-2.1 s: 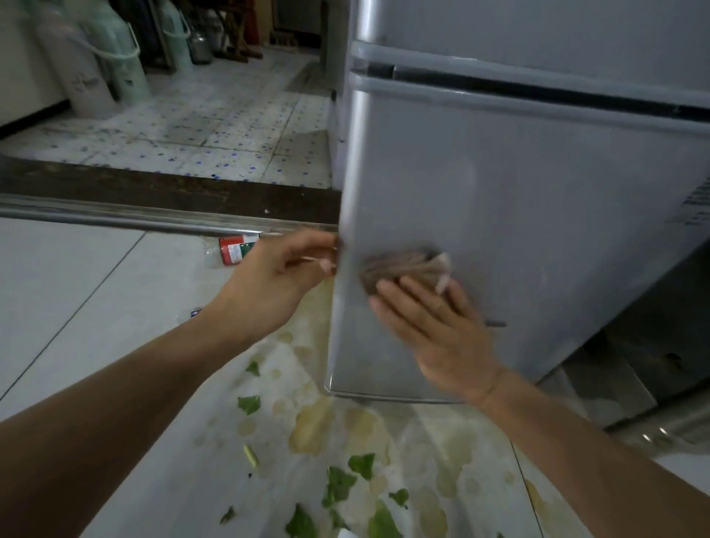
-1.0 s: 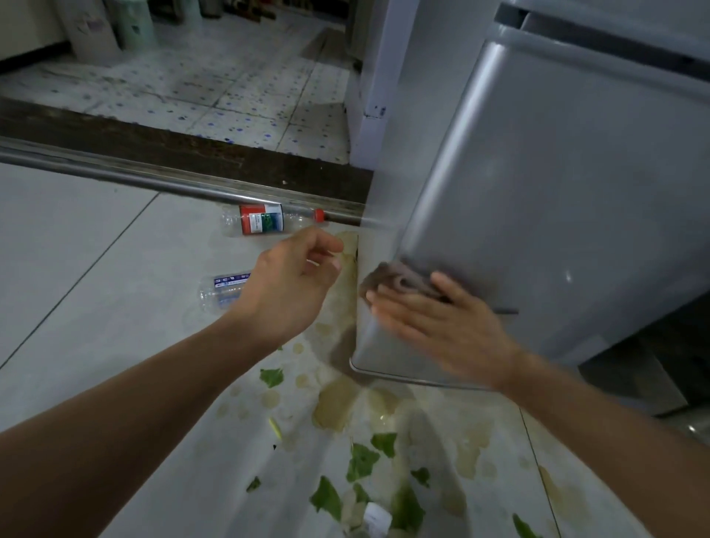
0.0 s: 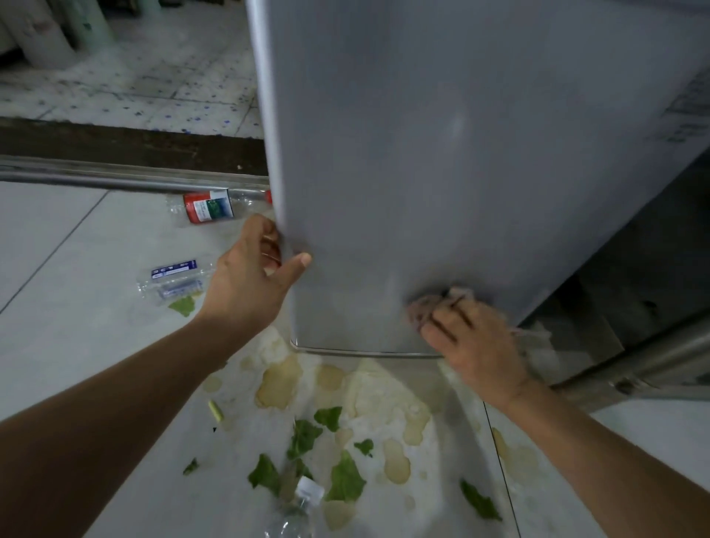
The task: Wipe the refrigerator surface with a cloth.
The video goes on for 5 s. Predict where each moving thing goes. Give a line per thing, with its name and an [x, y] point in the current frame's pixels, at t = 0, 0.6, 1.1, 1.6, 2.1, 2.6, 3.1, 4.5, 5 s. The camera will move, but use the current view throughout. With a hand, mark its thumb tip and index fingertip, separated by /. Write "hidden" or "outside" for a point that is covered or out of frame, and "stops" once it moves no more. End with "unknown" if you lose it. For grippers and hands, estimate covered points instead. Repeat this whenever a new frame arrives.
brown cleaning cloth: [440, 307] [505, 318] [542, 295] [469, 304] [475, 340] [356, 340] [387, 333] [342, 368] [405, 372]
left hand: [308, 249]/[283, 230] [308, 254]/[287, 237] [306, 282]/[288, 271] [306, 283]/[286, 273] [302, 287]/[288, 275] [273, 317]/[288, 288] [259, 325]/[289, 276] [301, 316]/[290, 298] [302, 310]/[289, 292]
right hand: [449, 325]/[431, 313] [495, 331]/[512, 316] [544, 290]/[583, 275] [467, 303]/[487, 305] [479, 325]/[501, 321] [375, 344]/[375, 332] [393, 324]/[423, 317] [357, 355]/[362, 354] unknown

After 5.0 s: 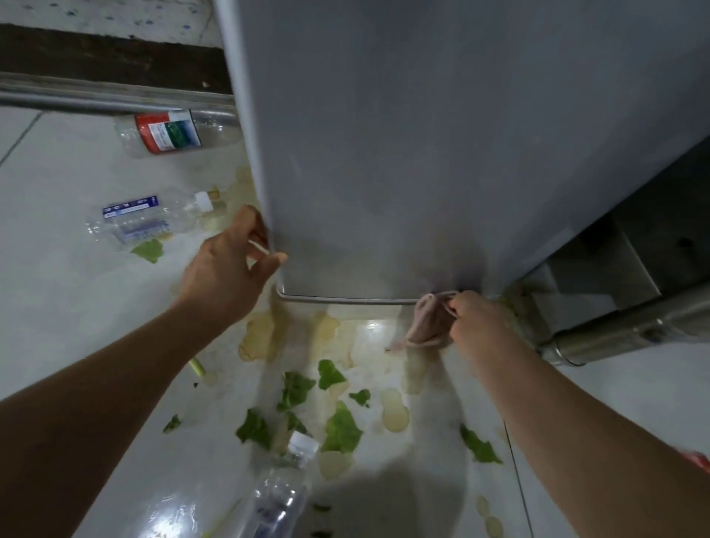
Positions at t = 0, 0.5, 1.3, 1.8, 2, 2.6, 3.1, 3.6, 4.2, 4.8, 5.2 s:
brown cleaning cloth: [403, 319] [468, 322] [395, 317] [291, 330] [271, 338] hidden hidden hidden hidden hidden hidden
left hand: [286, 253]/[269, 232] [285, 255]/[271, 227] [284, 250]/[269, 228] [258, 282]/[264, 237] [219, 293]/[231, 246] unknown

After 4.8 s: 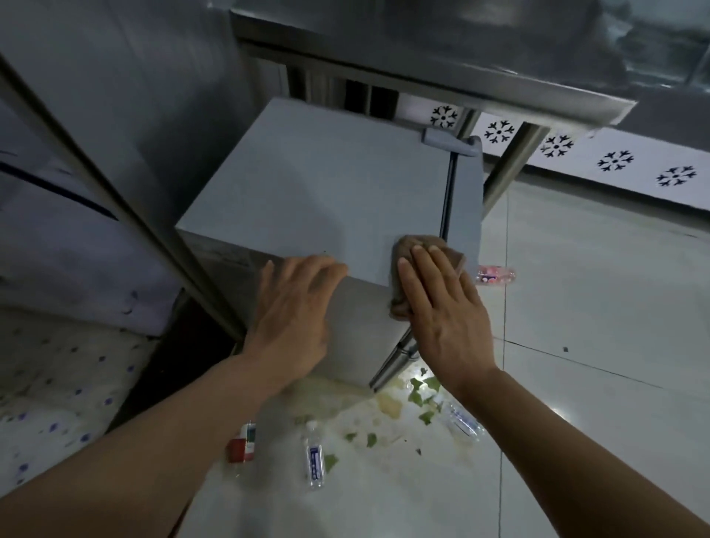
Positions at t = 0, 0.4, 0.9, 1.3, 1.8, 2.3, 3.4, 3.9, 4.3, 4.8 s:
brown cleaning cloth: [422, 264] [424, 267] [433, 283] [396, 320] [324, 295] [288, 290] [228, 276] [256, 298] [289, 280] [344, 302]
left hand: [323, 320]/[344, 268] [311, 312]/[339, 269] [269, 277]/[273, 237] [274, 279]/[272, 240] [215, 261]/[204, 222] [205, 263]/[179, 228] [204, 314]/[188, 290] [213, 319]/[198, 296] [252, 309]/[231, 280] [254, 303]/[230, 283]
right hand: [413, 307]/[412, 261] [407, 299]/[414, 261] [405, 297]/[407, 283] [384, 337]/[373, 322] [323, 323]/[302, 304] [296, 320]/[269, 302] [244, 304]/[222, 284] [268, 328]/[246, 311] [283, 292]/[272, 282] [330, 308]/[332, 298]

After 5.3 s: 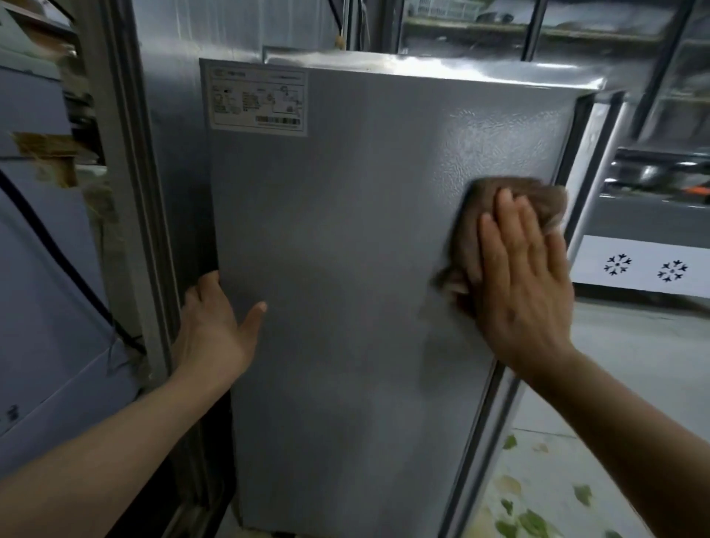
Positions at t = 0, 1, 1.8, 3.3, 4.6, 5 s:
brown cleaning cloth: [501, 222] [477, 382] [367, 318] [241, 368] [338, 456] [396, 390]
left hand: [264, 297]/[226, 274] [261, 354]/[227, 328] [252, 379]/[231, 332] [179, 448]/[183, 398] [258, 433]/[242, 391] [261, 431]/[238, 399]
right hand: [466, 269]/[495, 206] [444, 419]/[466, 376] [370, 357]/[348, 319] [252, 423]/[234, 399] [367, 485]/[338, 468] [400, 411]/[393, 399]

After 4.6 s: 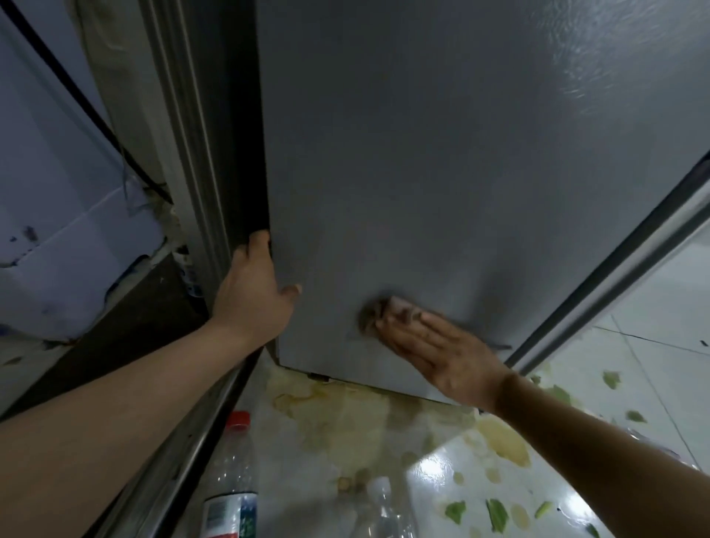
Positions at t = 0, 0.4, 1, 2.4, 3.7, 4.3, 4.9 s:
brown cleaning cloth: [388, 314] [481, 245] [538, 274] [446, 354] [313, 312] [272, 278] [277, 356]
left hand: [301, 280]/[280, 234] [303, 279]/[276, 242] [311, 289]/[269, 250] [289, 328]/[268, 307] [266, 337]/[277, 299] [234, 340]/[244, 311] [231, 359]/[244, 332]
right hand: [418, 345]/[388, 325] [481, 271]/[477, 254] [545, 291]/[538, 286] [457, 376]/[440, 358] [333, 328]/[309, 313] [295, 298]/[277, 282] [300, 383]/[269, 373]

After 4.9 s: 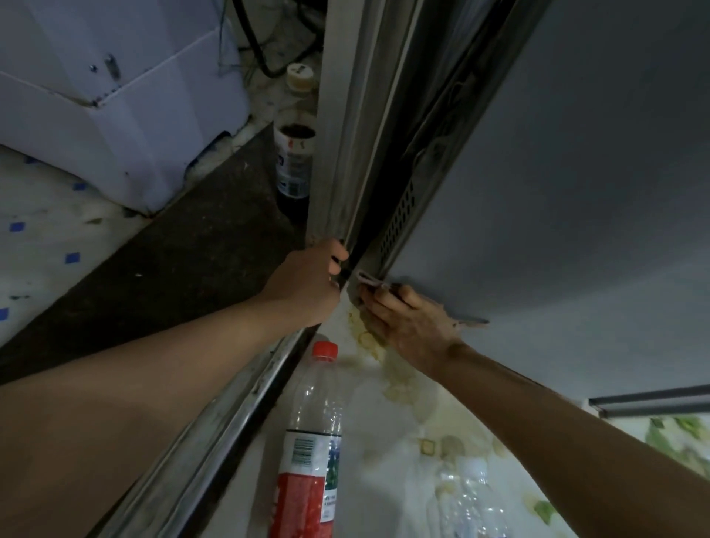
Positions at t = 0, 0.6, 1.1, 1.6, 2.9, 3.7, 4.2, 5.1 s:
brown cleaning cloth: [372, 287] [414, 296] [555, 378] [555, 368] outside [657, 394] outside outside
left hand: [329, 282]/[346, 252] [400, 275]/[387, 255] [409, 269]/[386, 248] [415, 311]/[399, 273] [648, 347]/[698, 344] outside outside unknown
right hand: [393, 325]/[359, 304] [436, 327]/[395, 303] [614, 411]/[558, 378] [612, 404]/[564, 373] outside outside/[679, 389] outside outside

